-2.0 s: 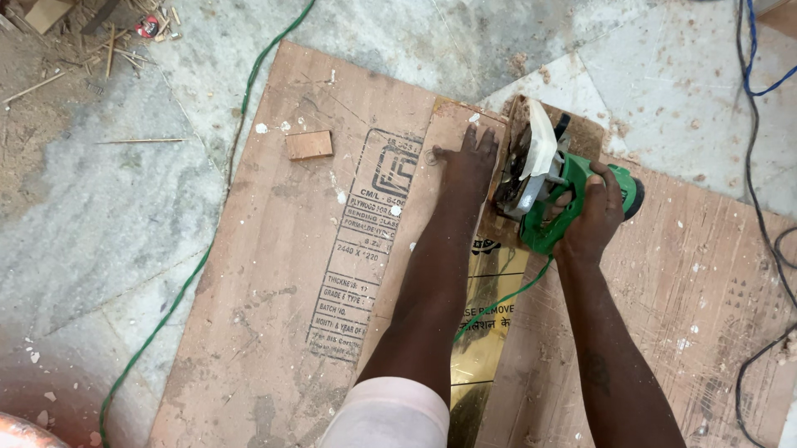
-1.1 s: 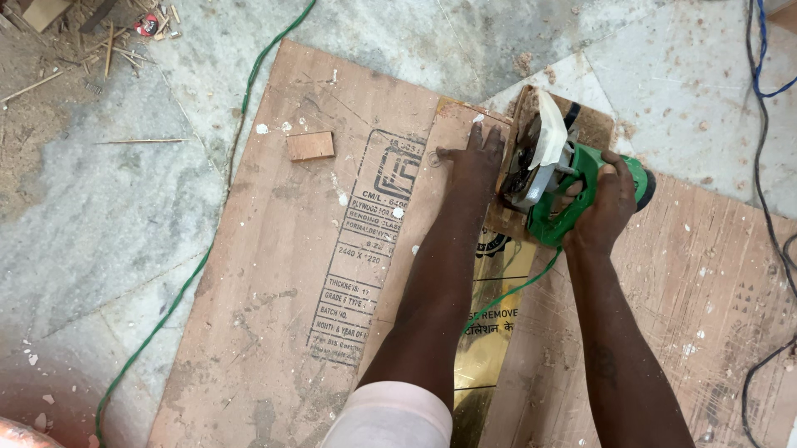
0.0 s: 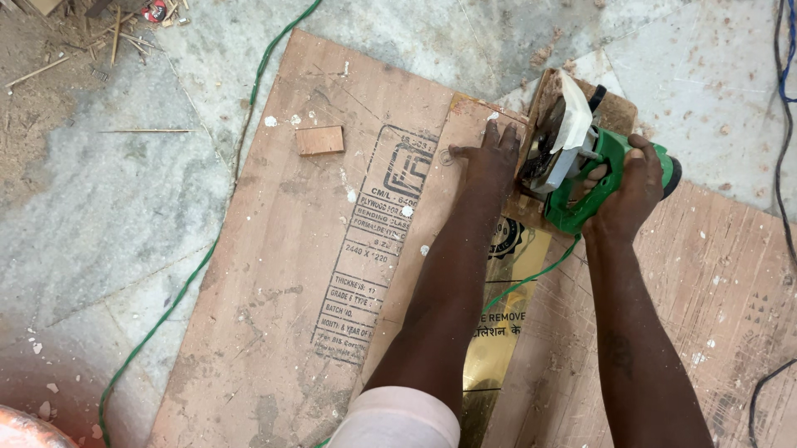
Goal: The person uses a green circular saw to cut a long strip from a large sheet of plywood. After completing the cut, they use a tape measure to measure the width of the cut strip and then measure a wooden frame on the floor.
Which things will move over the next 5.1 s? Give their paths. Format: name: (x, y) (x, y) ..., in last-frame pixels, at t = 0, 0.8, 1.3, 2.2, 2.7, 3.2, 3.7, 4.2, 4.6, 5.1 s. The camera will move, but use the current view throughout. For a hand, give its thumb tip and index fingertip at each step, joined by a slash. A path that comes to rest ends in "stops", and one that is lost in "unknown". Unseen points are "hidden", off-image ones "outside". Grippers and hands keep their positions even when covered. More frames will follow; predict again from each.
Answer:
green circular saw: (590, 159) (591, 147) (593, 141) (591, 129) (634, 84) (783, 188) outside outside outside hidden
green power cord: (191, 279) (191, 279) (191, 279) (191, 279) (191, 279) (191, 279) (191, 279) outside outside outside
long plywood strip: (428, 230) (427, 228) (429, 228) (428, 229) (427, 223) (430, 217) (335, 259) stops
left hand: (499, 190)/(516, 139) (500, 182)/(516, 139) (494, 188)/(516, 141) (498, 179)/(517, 139) (492, 178)/(511, 134) (482, 174)/(499, 136) (484, 447)/(478, 422) outside unknown
right hand: (637, 154)/(631, 136) (642, 141)/(635, 121) (648, 136)/(641, 119) (621, 131)/(648, 108) (696, 68)/(717, 32) outside outside outside outside unknown

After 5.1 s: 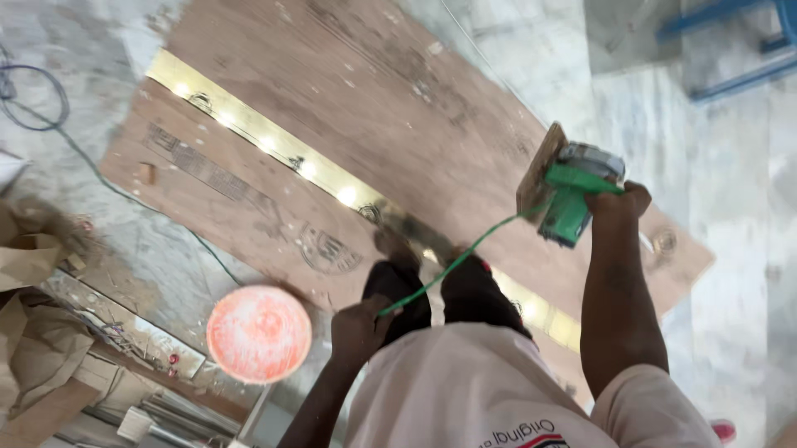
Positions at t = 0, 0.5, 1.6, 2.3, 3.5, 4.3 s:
green circular saw: (570, 187) (684, 286) (768, 403) outside (670, 317) (654, 322)
green power cord: (430, 284) (526, 363) outside outside (602, 413) (596, 423)
left hand: (395, 311)/(390, 310) (553, 397)/(544, 394) outside outside (640, 379)/(638, 378) (632, 368)/(626, 364)
right hand: (628, 186)/(615, 177) (713, 294)/(696, 282) outside/(776, 367) outside/(796, 406) (682, 309)/(674, 306) (655, 321)/(645, 325)

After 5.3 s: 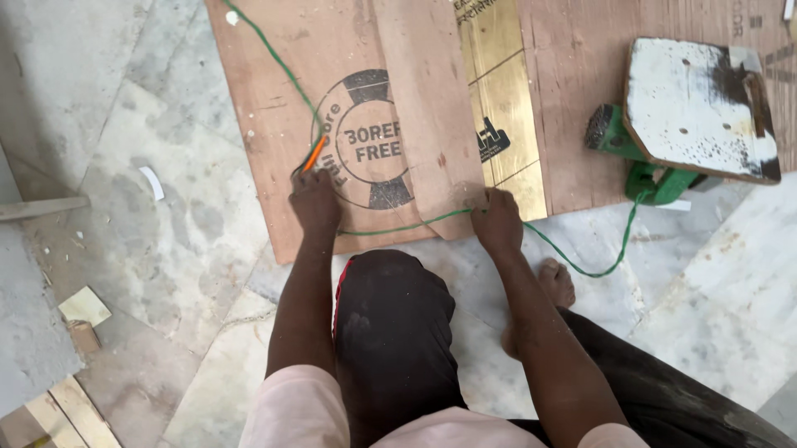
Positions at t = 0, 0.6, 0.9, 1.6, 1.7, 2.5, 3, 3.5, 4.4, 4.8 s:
long plywood strip: (430, 112) (424, 105) (397, 113) (376, 197) stops
blue tape measure: hidden hidden (302, 184) (296, 157) (327, 128) (540, 213) (523, 239) (564, 225) (589, 212) (588, 209)
orange utility knife: (314, 156) (292, 163) (292, 183) stops
left hand: (326, 187)/(324, 176) (322, 199)/(312, 185) (342, 193)/(339, 171) (316, 165)/(283, 139) (345, 140)/(320, 111) (540, 220)/(543, 216) (519, 239)/(522, 240) (487, 227)/(483, 229) (501, 230)/(507, 224) (504, 227)/(509, 223)
right hand: (477, 207)/(488, 189) (465, 224)/(487, 201) (438, 234)/(454, 202) (477, 237)/(476, 225) (506, 241)/(520, 229) (544, 239)/(539, 205) (521, 253)/(515, 233) (558, 230)/(563, 224) (594, 210)/(593, 208) (591, 207)/(593, 204)

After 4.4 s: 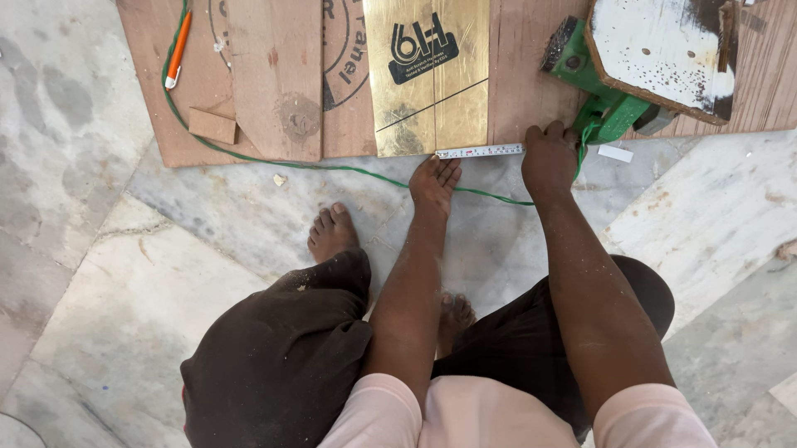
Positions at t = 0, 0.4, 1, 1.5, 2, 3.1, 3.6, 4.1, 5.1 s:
gold laminate strip: (462, 75) (462, 75) (462, 75) (462, 75) (462, 75) (462, 75) (463, 77) (461, 79) (466, 51)
blue tape measure: (529, 148) (528, 145) (527, 144) (529, 146) (528, 145) (413, 192) (395, 205) (405, 206) (426, 188)
left hand: (434, 158)/(442, 153) (437, 154)/(444, 152) (437, 152)/(444, 153) (437, 151)/(443, 152) (436, 154)/(442, 152) (392, 154)/(402, 148) (392, 173)/(395, 177) (388, 172)/(402, 175) (412, 156)/(425, 157)
right hand: (534, 146)/(534, 143) (531, 143)/(535, 140) (533, 144)/(535, 140) (533, 146)/(536, 141) (532, 143)/(534, 137) (399, 161)/(396, 157) (449, 144)/(451, 130) (442, 165)/(434, 125) (443, 158)/(437, 143)

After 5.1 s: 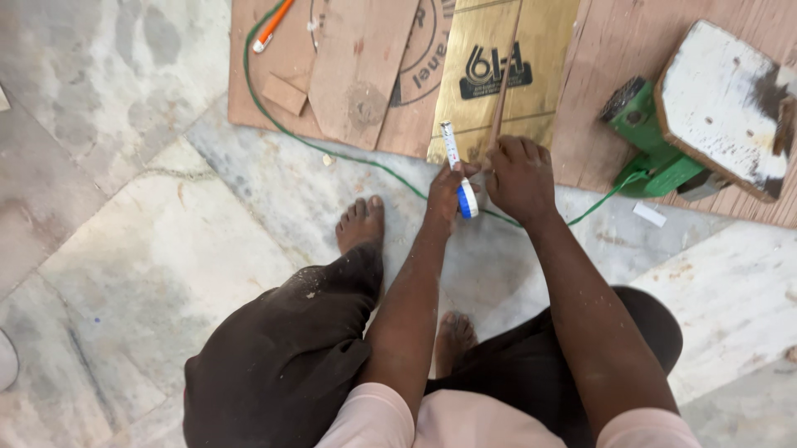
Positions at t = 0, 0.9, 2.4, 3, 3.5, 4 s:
long plywood strip: (361, 72) (361, 72) outside outside (416, 9) outside
gold laminate strip: (476, 81) (491, 7) outside stops
gold laminate strip: (538, 81) (581, 20) outside stops
blue tape measure: (467, 199) (505, 198) (468, 150) stops
left hand: (459, 167)/(471, 172) (514, 164)/(516, 158) (342, 87)/(306, 48) (352, 89)/(353, 108) (322, 182)/(332, 190) (327, 80)/(330, 87)
right hand: (493, 173)/(491, 158) (573, 140)/(581, 139) (465, 150)/(476, 134) (432, 47)/(428, 57) (390, 110)/(432, 87) (461, 17)/outside

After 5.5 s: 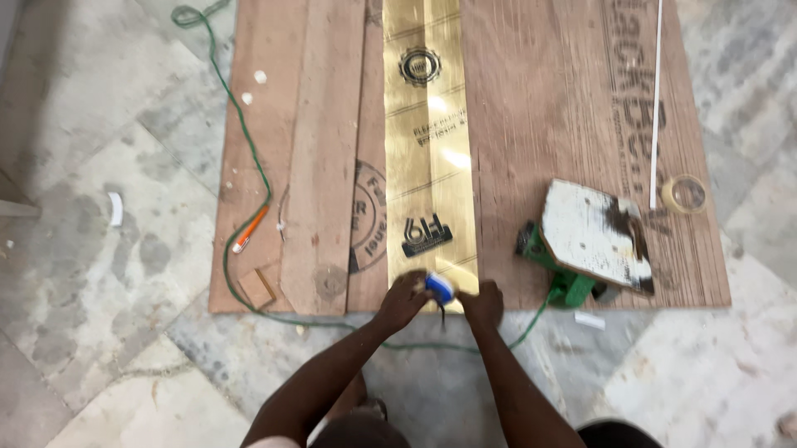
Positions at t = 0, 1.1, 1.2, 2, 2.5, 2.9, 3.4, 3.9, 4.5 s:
gold laminate strip: (407, 149) (408, 151) (412, 164) (435, 116) (435, 116) (435, 116) (435, 116) hidden hidden
gold laminate strip: (451, 149) (457, 169) (463, 169) (482, 116) (482, 116) (482, 116) (482, 116) hidden hidden
blue tape measure: (438, 289) (413, 275) (406, 280) (450, 291) outside outside hidden outside outside
left hand: (432, 296)/(422, 268) (427, 282)/(421, 268) (422, 284)/(414, 269) (439, 280)/(440, 282) (694, 346)/(666, 342) outside outside outside outside
right hand: (457, 296)/(482, 288) (470, 310)/(467, 315) (479, 284)/(481, 289) (442, 301)/(458, 276) outside outside unknown

